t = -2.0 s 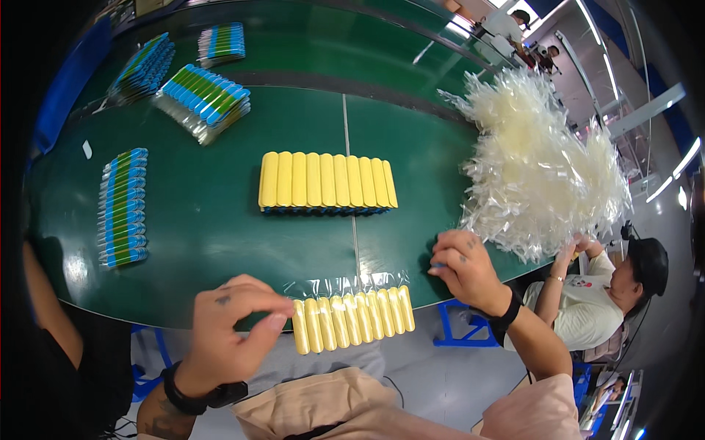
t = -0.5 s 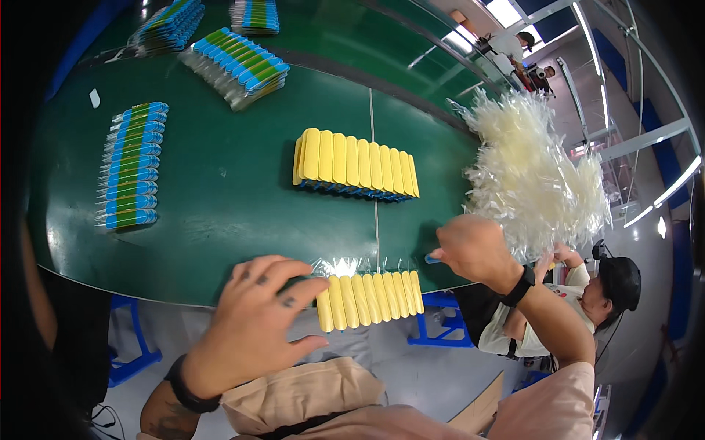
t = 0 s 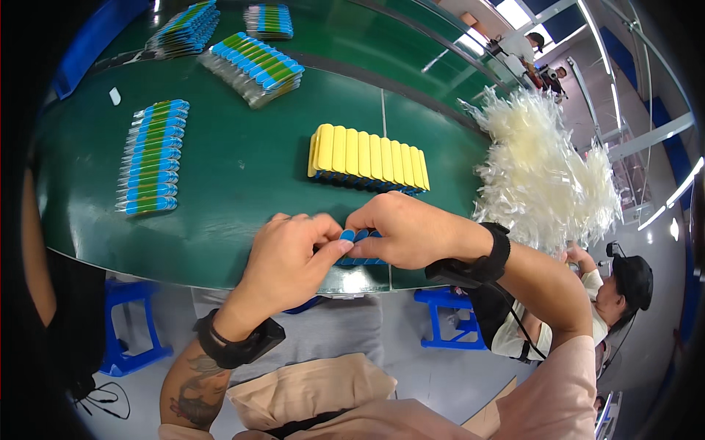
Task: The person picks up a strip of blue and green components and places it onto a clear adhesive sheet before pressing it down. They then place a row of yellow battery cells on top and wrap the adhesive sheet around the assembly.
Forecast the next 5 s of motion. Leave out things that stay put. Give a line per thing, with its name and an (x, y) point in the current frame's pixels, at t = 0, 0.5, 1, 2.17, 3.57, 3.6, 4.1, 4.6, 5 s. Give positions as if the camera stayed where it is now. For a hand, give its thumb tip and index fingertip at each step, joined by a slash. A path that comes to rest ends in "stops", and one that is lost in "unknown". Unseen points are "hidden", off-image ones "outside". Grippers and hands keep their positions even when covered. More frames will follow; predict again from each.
yellow and blue strip with green tape: (369, 246) (359, 248) (363, 259) (367, 261) (377, 254) (377, 255) (382, 255) stops
left hand: (348, 244)/(336, 246) (344, 247)/(332, 249) (346, 250)/(334, 254) (343, 253)/(334, 255) (341, 252)/(329, 256) stops
right hand: (352, 256)/(358, 243) (362, 263)/(364, 248) (364, 271)/(372, 254) (379, 270)/(398, 254) (402, 266)/(413, 242) (403, 268)/(413, 244) (418, 268)/(420, 248) (424, 266)/(423, 251) (436, 257)/(433, 252)

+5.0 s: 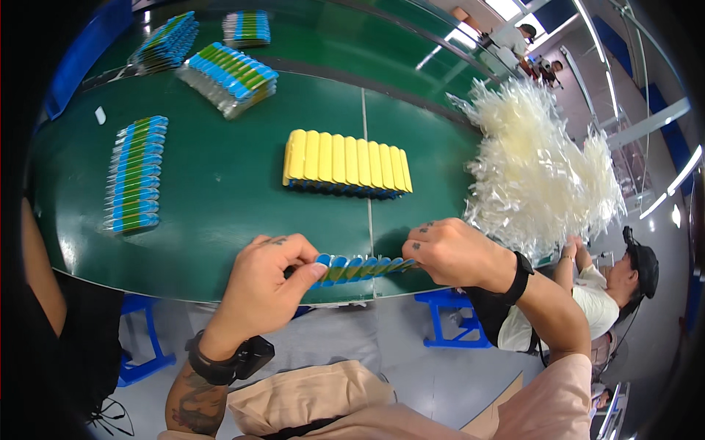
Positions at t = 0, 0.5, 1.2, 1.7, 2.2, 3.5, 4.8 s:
yellow and blue strip with green tape: (363, 268) (365, 269) (364, 273) (359, 264) (381, 364) (347, 163) (347, 163)
clear plastic film: hidden hidden (354, 274) (372, 271) (372, 271) (318, 296) (307, 264)
left hand: (319, 267)/(310, 271) (320, 266)/(310, 270) (314, 260)/(318, 250) (307, 287)/(323, 266) (313, 385)/(329, 380) (287, 232)/(287, 213) (285, 253)/(285, 239)
right hand: (423, 261)/(419, 257) (420, 278)/(416, 265) (368, 256)/(390, 248) (414, 277)/(413, 261) (428, 362)/(423, 354) (339, 306)/(313, 263) (348, 267)/(349, 261)

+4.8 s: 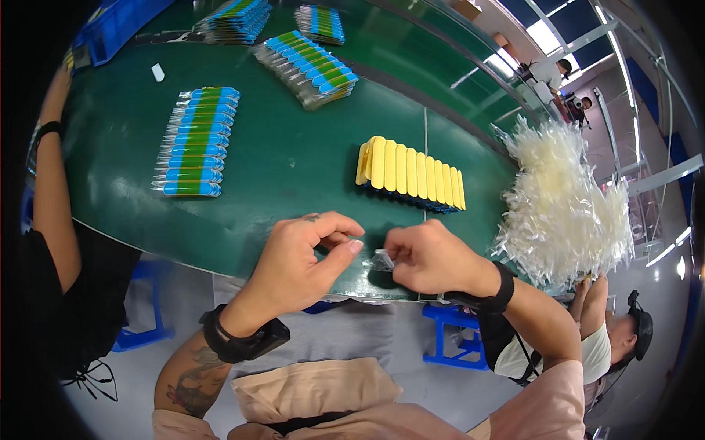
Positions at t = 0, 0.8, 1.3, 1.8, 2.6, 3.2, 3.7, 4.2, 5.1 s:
yellow and blue strip with green tape: (198, 141) (198, 141) (198, 141) (198, 141) (203, 138) (201, 137) (90, 98) (395, 294) (430, 289)
left hand: (355, 247)/(354, 233) (357, 253)/(361, 239) (309, 247)/(315, 237) (357, 259)/(361, 245) (188, 197)/(190, 173) (179, 172)/(182, 165) (55, 127)/(70, 116) (381, 390)/(375, 351) (356, 306)/(372, 294)
right hand: (402, 269)/(402, 263) (595, 230)/(583, 233) (628, 197)/(628, 201) (597, 222)/(589, 209) (244, 273)/(225, 196) (228, 261)/(219, 193) (218, 282)/(223, 207) (392, 350)/(396, 332) (457, 305)/(448, 295)

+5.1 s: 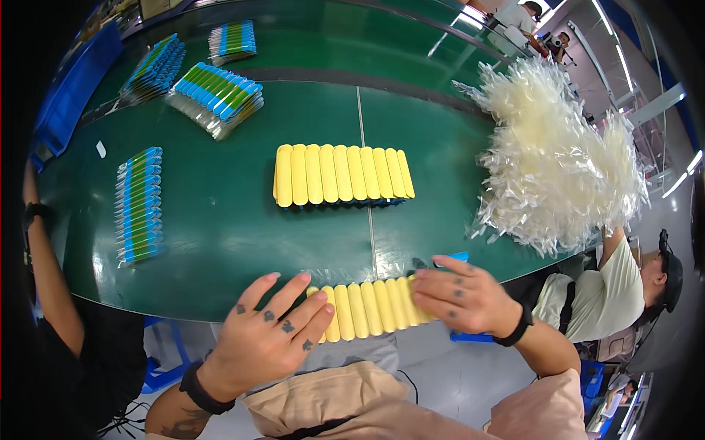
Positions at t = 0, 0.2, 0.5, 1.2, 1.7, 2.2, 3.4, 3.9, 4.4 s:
yellow and blue strip with green tape: (369, 308) (369, 307) (357, 315) (357, 315) (357, 315) (328, 278) (323, 287) (330, 288) (341, 282)
small blue flat stick: (453, 258) (453, 258) (451, 270) (444, 269) (438, 268) hidden hidden hidden hidden
left hand: (309, 328)/(323, 314) (305, 340)/(318, 320) (295, 317)/(300, 299) (277, 281)/(278, 257) (322, 344)/(325, 303) (323, 261)/(320, 267) (324, 269)/(315, 277) stops
right hand: (434, 306)/(418, 297) (448, 304)/(433, 291) (456, 273)/(457, 261) (363, 294)/(367, 287) (448, 264)/(446, 248) (329, 274)/(342, 260) (334, 293)/(349, 266) (352, 293)/(356, 271) (367, 288)/(380, 266)

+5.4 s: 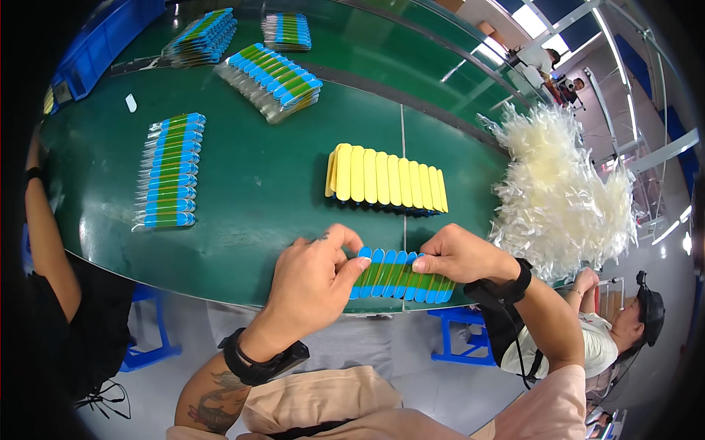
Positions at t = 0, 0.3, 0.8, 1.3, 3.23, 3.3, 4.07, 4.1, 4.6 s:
yellow and blue strip with green tape: (399, 276) (399, 276) (394, 273) (419, 413) (394, 180) stops
clear plastic film: hidden (396, 272) (402, 289) (402, 289) (495, 270) hidden hidden hidden hidden
left hand: (362, 259)/(355, 253) (357, 262)/(355, 246) (349, 289)/(360, 274) (347, 399)/(363, 407) (328, 257)/(334, 243) (320, 261)/(327, 245) (342, 273)/(343, 250) (344, 273)/(345, 251) (180, 229)/(168, 190)
right hand: (408, 270)/(433, 272) (404, 273)/(424, 258) (444, 285)/(444, 275) (489, 378)/(481, 375) (533, 228)/(532, 236) (614, 213)/(605, 221) (605, 187)/(599, 186) (605, 187)/(600, 186) (256, 296)/(227, 225)

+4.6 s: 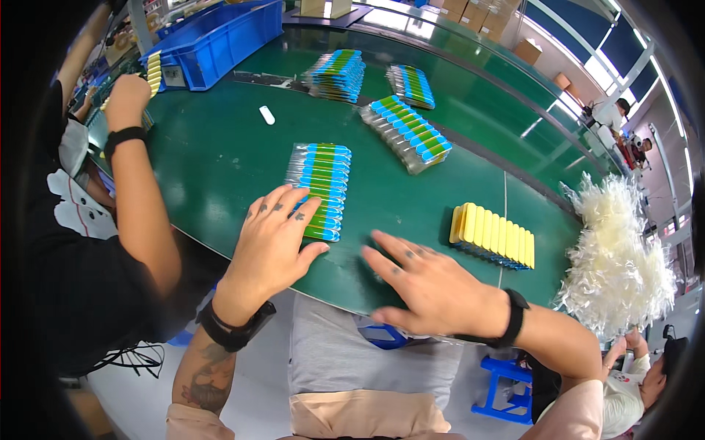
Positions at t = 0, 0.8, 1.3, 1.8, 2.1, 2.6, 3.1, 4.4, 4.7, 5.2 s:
yellow and blue strip with green tape: (322, 190) (336, 206) (223, 67) (444, 317) (484, 361) (512, 339) (507, 331) stops
small blue flat stick: (535, 316) (535, 316) (535, 316) (535, 316) (535, 316) (535, 316) (533, 315) (521, 322) (526, 312) (542, 315)
left hand: (316, 242)/(314, 206) (312, 235)/(319, 225) (155, 110)/(179, 92) (435, 380)/(426, 337) (444, 409)/(460, 338) (442, 353)/(462, 346) (418, 357)/(431, 337) (436, 346)/(455, 298) (440, 351)/(462, 300) (428, 325)/(442, 300)
right hand: (380, 310)/(372, 249) (366, 305)/(354, 244) (352, 313)/(345, 250) (406, 372)/(428, 337) (485, 399)/(485, 387) (533, 359)/(527, 347) (530, 331)/(530, 314) (523, 328)/(533, 321) (523, 321)/(532, 301) (457, 359)/(464, 321)

